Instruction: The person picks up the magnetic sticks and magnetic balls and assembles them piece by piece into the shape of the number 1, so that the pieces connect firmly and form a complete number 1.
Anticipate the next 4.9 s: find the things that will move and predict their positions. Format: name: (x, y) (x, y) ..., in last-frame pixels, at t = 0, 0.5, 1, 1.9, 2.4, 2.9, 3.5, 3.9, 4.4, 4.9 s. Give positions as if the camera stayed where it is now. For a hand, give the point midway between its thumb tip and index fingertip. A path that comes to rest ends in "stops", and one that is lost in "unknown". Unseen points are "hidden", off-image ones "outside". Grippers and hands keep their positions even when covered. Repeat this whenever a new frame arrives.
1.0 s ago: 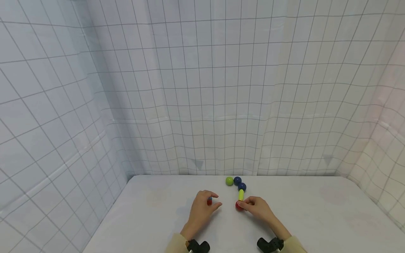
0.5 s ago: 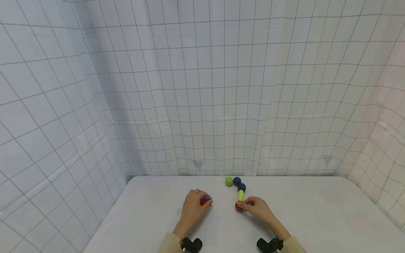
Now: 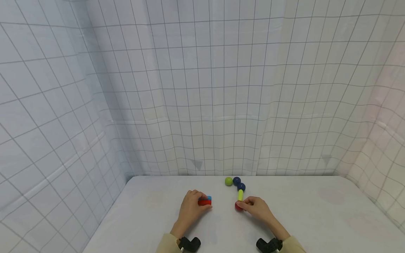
red magnetic stick: (204, 202) (204, 203) (205, 205) (209, 207) (212, 208) (220, 209) (229, 216) (233, 217) stops
left hand: (202, 202) (202, 203) (202, 205) (205, 208) (209, 210) (215, 211) (224, 214) (228, 216) stops

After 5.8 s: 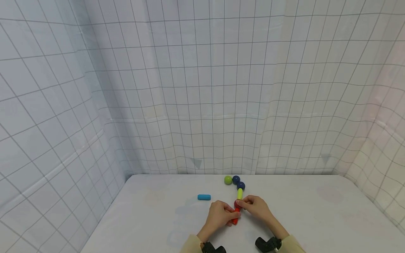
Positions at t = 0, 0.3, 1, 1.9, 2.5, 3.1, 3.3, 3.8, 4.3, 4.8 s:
left hand: (231, 214) (231, 214) (232, 213) (233, 213) (233, 213) (234, 212) (234, 212) (234, 212) (232, 212) (225, 206)

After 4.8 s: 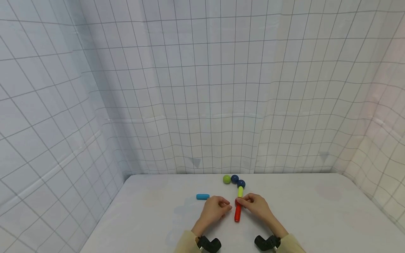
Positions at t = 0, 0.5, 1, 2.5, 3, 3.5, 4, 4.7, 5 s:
green magnetic ball: (227, 179) (227, 179) (227, 179) (227, 179) (226, 180) (225, 182) (225, 185) (225, 190) (226, 192)
left hand: (224, 206) (220, 193) (219, 180) (222, 177) (221, 178) (220, 181) (219, 184) (220, 190) (222, 193)

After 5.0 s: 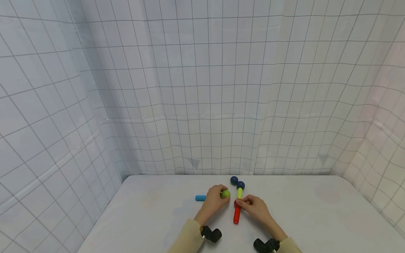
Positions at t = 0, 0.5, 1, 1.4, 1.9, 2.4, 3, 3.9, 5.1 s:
green magnetic ball: (226, 194) (226, 202) (226, 209) (225, 213) (227, 219) (227, 221) (229, 222) (230, 224) hidden
left hand: (221, 194) (221, 201) (221, 209) (220, 213) (222, 218) (222, 221) (223, 223) (225, 224) unknown

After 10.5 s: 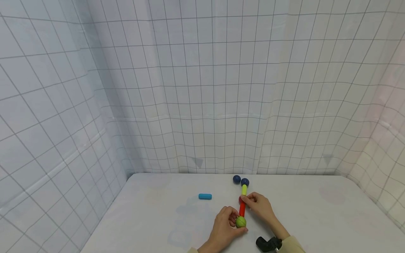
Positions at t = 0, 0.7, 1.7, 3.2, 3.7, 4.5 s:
light blue magnetic stick: (205, 196) (205, 196) (207, 196) (217, 210) (218, 214) (227, 221)
left hand: (237, 221) (230, 213) (204, 195) (211, 210) (213, 217) (222, 224)

